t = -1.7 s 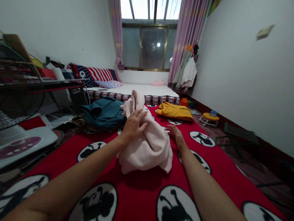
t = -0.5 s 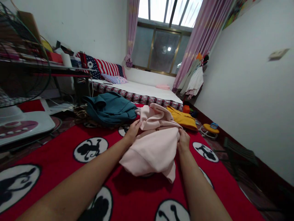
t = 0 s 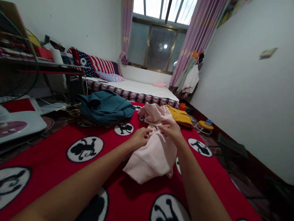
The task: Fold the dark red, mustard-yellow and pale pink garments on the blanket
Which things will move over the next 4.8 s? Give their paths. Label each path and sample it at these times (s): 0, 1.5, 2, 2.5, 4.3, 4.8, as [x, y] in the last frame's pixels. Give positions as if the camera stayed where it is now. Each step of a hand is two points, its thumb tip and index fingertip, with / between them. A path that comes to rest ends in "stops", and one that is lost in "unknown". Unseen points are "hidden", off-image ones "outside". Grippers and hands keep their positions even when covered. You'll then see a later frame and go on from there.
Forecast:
pale pink sweatshirt: [154, 144] [150, 144] [148, 137] [149, 143] [135, 160] [135, 167]
left hand: [151, 139]/[153, 132] [146, 141]/[147, 125] [107, 108]/[101, 102] [145, 134]/[150, 135] [131, 120]/[131, 114] [127, 130]/[127, 130]
right hand: [159, 125]/[160, 122] [160, 136]/[162, 129] [184, 123]/[190, 121] [164, 136]/[162, 131] [164, 136]/[167, 121] [180, 140]/[181, 140]

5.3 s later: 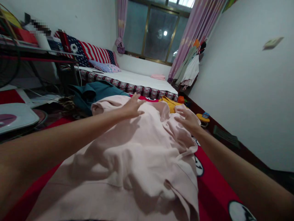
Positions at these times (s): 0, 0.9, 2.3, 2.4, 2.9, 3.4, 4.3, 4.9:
pale pink sweatshirt: [138, 150] [143, 153] [152, 147] [153, 147] [150, 145] [140, 143] [147, 146] [151, 150]
left hand: [142, 113]/[144, 101] [98, 196]/[101, 202] [155, 133]/[153, 125] [155, 133]/[153, 125] [149, 128]/[150, 125] [111, 108]/[105, 100] [145, 81]/[148, 84] [117, 151]/[106, 148]
right hand: [173, 122]/[173, 115] [219, 191]/[214, 189] unknown

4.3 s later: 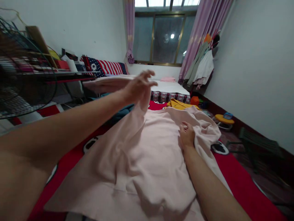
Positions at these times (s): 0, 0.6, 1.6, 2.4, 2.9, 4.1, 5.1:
pale pink sweatshirt: [154, 150] [157, 154] [163, 153] [163, 145] [167, 148] [166, 146] [160, 141]
left hand: [146, 87]/[151, 89] [123, 153]/[115, 150] [152, 123]/[152, 127] [152, 132]/[153, 134] [154, 129]/[154, 134] [153, 129]/[153, 134] [141, 118]/[139, 127]
right hand: [181, 126]/[181, 122] [170, 123]/[168, 123] [160, 130]/[160, 133] [159, 103]/[158, 106] unknown

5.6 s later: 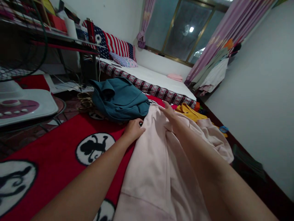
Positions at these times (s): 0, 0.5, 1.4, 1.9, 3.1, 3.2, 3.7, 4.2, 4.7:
pale pink sweatshirt: [168, 157] [176, 176] [173, 161] [172, 162] [174, 155] [178, 154] [179, 147] [174, 164] [173, 167]
left hand: [144, 129]/[143, 122] [155, 137]/[157, 132] [158, 141]/[155, 128] [160, 127]/[159, 120] [149, 112]/[150, 116] [149, 111]/[150, 115] [150, 112]/[151, 115] [154, 125]/[153, 114] [152, 124]/[153, 115]
right hand: [159, 107]/[161, 101] [162, 150]/[156, 145] [173, 148]/[172, 141] [175, 146]/[174, 140] unknown

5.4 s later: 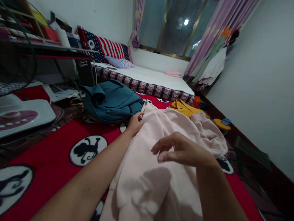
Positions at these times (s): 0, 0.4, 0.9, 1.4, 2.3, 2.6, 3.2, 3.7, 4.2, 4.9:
pale pink sweatshirt: [163, 166] [166, 155] [167, 155] [167, 151] [167, 151] [168, 153] [165, 154] [159, 154] [176, 144] [173, 149]
left hand: [144, 120]/[145, 114] [145, 119]/[146, 113] [143, 118]/[145, 115] [144, 120]/[147, 120] [145, 121]/[145, 116] [145, 121]/[143, 114] [144, 121]/[146, 115] [145, 118]/[144, 112] [155, 104]/[153, 99] [147, 141]/[150, 140]
right hand: [157, 160]/[153, 154] [167, 130]/[168, 135] [166, 126]/[166, 129] unknown

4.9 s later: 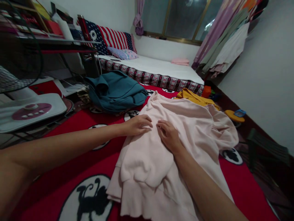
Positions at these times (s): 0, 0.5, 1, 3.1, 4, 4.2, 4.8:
pale pink sweatshirt: [177, 138] [171, 159] [177, 151] [177, 156] [168, 161] [168, 162] [158, 156]
left hand: [150, 130]/[154, 129] [132, 183]/[137, 178] [132, 163]/[133, 167] [165, 134]/[170, 130] [157, 126]/[162, 122] [158, 123]/[161, 123] [153, 109]/[155, 110]
right hand: [159, 127]/[154, 125] [158, 128]/[153, 124] [157, 146]/[155, 135] [263, 85]/[255, 83] [219, 216]/[220, 205] [218, 214]/[219, 203] [167, 175]/[167, 177]

